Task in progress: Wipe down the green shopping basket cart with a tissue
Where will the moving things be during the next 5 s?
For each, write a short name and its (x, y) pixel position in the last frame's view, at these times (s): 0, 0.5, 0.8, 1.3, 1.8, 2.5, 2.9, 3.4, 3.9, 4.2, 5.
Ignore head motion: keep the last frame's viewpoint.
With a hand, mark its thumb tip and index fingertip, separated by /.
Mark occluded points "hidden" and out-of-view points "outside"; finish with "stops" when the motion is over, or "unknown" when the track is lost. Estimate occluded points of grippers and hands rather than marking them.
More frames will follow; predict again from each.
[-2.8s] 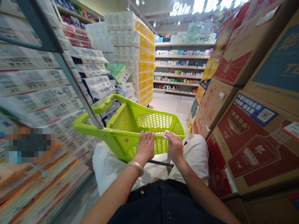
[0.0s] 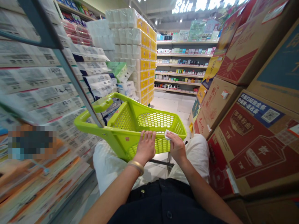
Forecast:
white tissue: (168, 134) (159, 134) (180, 134) (169, 134) (159, 134) (163, 134) (172, 133) (182, 134) (175, 133) (166, 133) (167, 133)
right hand: (171, 140)/(164, 136) (163, 140)/(155, 135) (183, 138)/(177, 133) (173, 139)/(166, 135) (163, 139)/(155, 135) (168, 139)/(160, 136) (175, 138)/(168, 133) (185, 138)/(179, 133) (178, 138)/(172, 134) (170, 138)/(163, 133) (170, 138)/(163, 134)

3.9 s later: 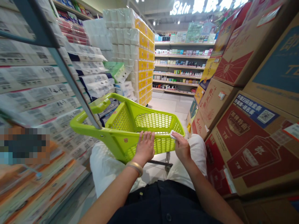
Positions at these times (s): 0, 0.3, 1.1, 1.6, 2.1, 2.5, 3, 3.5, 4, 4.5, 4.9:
green shopping basket cart: (137, 129) (137, 129) (136, 128) (136, 127) (139, 121) (141, 121) (144, 121) (150, 119) stops
white tissue: (173, 134) (165, 134) (166, 134) (178, 134) (170, 136) (167, 139) (175, 140) (171, 140) (162, 141) (153, 143) (158, 143)
left hand: (153, 148)/(154, 133) (152, 148)/(155, 133) (152, 148)/(154, 133) (151, 145)/(153, 132) (143, 137)/(145, 129) (141, 136)/(143, 126) (147, 137)/(149, 128) (145, 133)/(148, 125) (154, 149)/(155, 140) (152, 148)/(152, 141) (153, 150)/(151, 145)
right hand: (177, 140)/(170, 135) (168, 139)/(161, 135) (169, 140)/(162, 136) (180, 137)/(174, 133) (172, 139)/(166, 136) (169, 142)/(163, 138) (177, 141)/(172, 138) (174, 143)/(167, 140) (168, 144)/(160, 142) (158, 147)/(150, 144) (163, 147)/(155, 144)

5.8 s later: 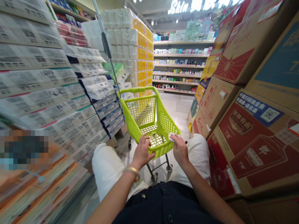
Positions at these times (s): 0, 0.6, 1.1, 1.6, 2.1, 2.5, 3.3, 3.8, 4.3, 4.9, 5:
green shopping basket cart: (149, 120) (148, 120) (148, 121) (148, 121) (148, 120) (148, 119) (150, 112) (151, 110) (150, 109) stops
white tissue: (171, 137) (161, 143) (162, 142) (166, 140) (167, 138) (171, 134) (157, 130) (159, 126) (165, 125) (157, 126) (152, 128)
left hand: (151, 152)/(151, 147) (152, 151)/(152, 147) (152, 151)/(152, 147) (152, 151)/(153, 147) (151, 151)/(151, 146) (151, 148)/(151, 143) (146, 139)/(147, 133) (146, 136)/(146, 130) (146, 134)/(147, 129) stops
right hand: (175, 142)/(168, 138) (166, 146)/(159, 143) (166, 146)/(158, 143) (169, 145)/(162, 141) (170, 143)/(163, 140) (173, 139)/(166, 135) (160, 134)/(154, 131) (163, 131)/(157, 127) (168, 130)/(162, 126) (161, 131)/(155, 128) (157, 132)/(150, 130)

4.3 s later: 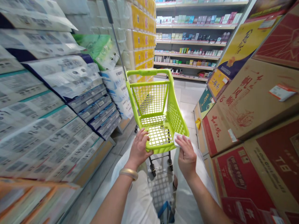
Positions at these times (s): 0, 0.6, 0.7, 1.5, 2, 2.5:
white tissue: (178, 139) (166, 141) (159, 144) (181, 136) stops
right hand: (181, 148)/(174, 141) (172, 149)/(163, 144) (166, 151)/(155, 149) (184, 144)/(176, 138) (186, 145)/(179, 139) (185, 145)/(177, 140)

